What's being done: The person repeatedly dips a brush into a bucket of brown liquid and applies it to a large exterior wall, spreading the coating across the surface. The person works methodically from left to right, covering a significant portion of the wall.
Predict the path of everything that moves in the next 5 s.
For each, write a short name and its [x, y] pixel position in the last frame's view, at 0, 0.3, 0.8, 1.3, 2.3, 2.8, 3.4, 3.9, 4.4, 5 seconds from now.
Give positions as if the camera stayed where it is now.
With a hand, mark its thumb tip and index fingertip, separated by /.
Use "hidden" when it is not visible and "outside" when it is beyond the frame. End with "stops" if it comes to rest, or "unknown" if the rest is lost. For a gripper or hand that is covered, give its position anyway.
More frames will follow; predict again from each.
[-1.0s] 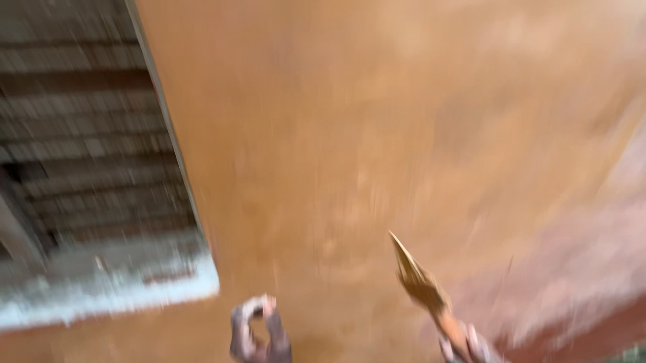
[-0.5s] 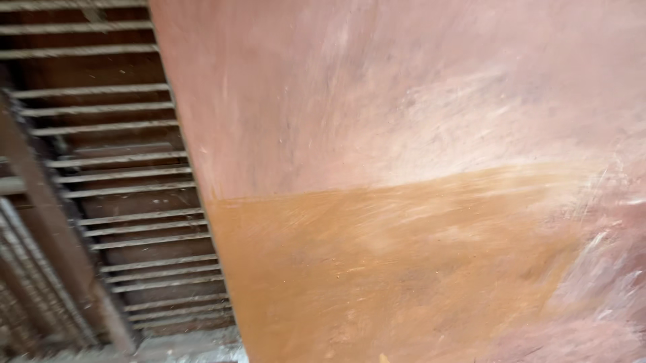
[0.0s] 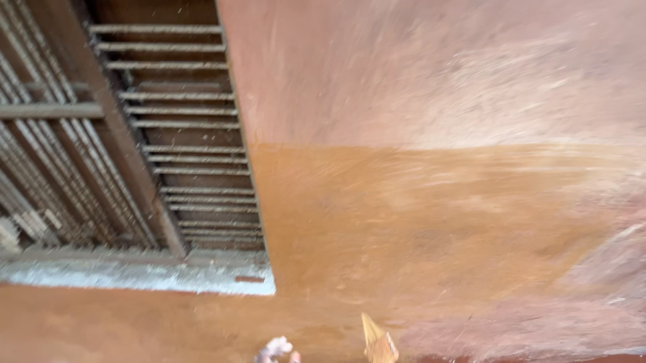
paintbrush with orange handle: [382, 348] [384, 288] [301, 180] [516, 193] [321, 276] [316, 156] [337, 284] [359, 265] [438, 277] [325, 299]
left hand: [293, 344]/[279, 333] [284, 304]/[272, 292] [296, 242]/[291, 224] [311, 234]/[306, 219] [262, 245]/[267, 242] [273, 233]/[284, 235] [301, 251]/[309, 255] [314, 258]/[318, 260] [313, 258]/[315, 257] [306, 248]/[305, 251]
right hand: [409, 334]/[396, 341] [393, 306]/[383, 311] [319, 201]/[321, 205] [497, 218]/[491, 218] [322, 287]/[325, 282] [314, 197]/[328, 165] [331, 298]/[337, 302] [364, 282]/[360, 289] [423, 284]/[413, 289] [330, 314]/[337, 307]

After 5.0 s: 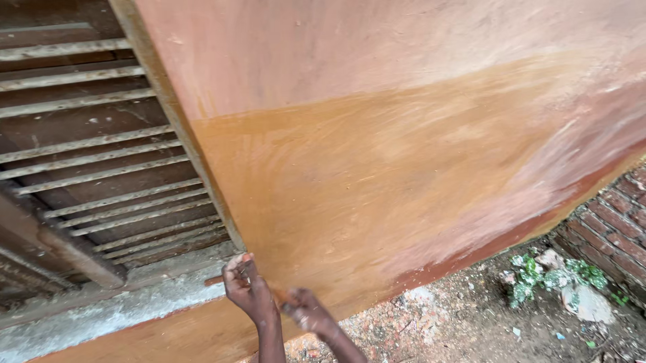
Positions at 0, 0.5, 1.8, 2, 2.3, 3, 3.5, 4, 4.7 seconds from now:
paintbrush with orange handle: [282, 295] [448, 251] [402, 235] [350, 223] [285, 260] [434, 222] [294, 259] [392, 211] [309, 241]
left hand: [248, 258]/[248, 261] [306, 249]/[307, 249] [296, 256]/[283, 250] [298, 256]/[290, 251] [314, 253]/[301, 245] [291, 257]/[286, 245] [288, 256]/[278, 250] [291, 258]/[290, 254] [250, 304]/[252, 302]
right hand: [293, 308]/[297, 296] [430, 251]/[426, 255] [388, 242]/[387, 246] [349, 245]/[349, 255] [312, 275]/[309, 281] [421, 231]/[416, 238] [313, 280]/[313, 271] [403, 234]/[400, 238] [315, 271]/[313, 273]

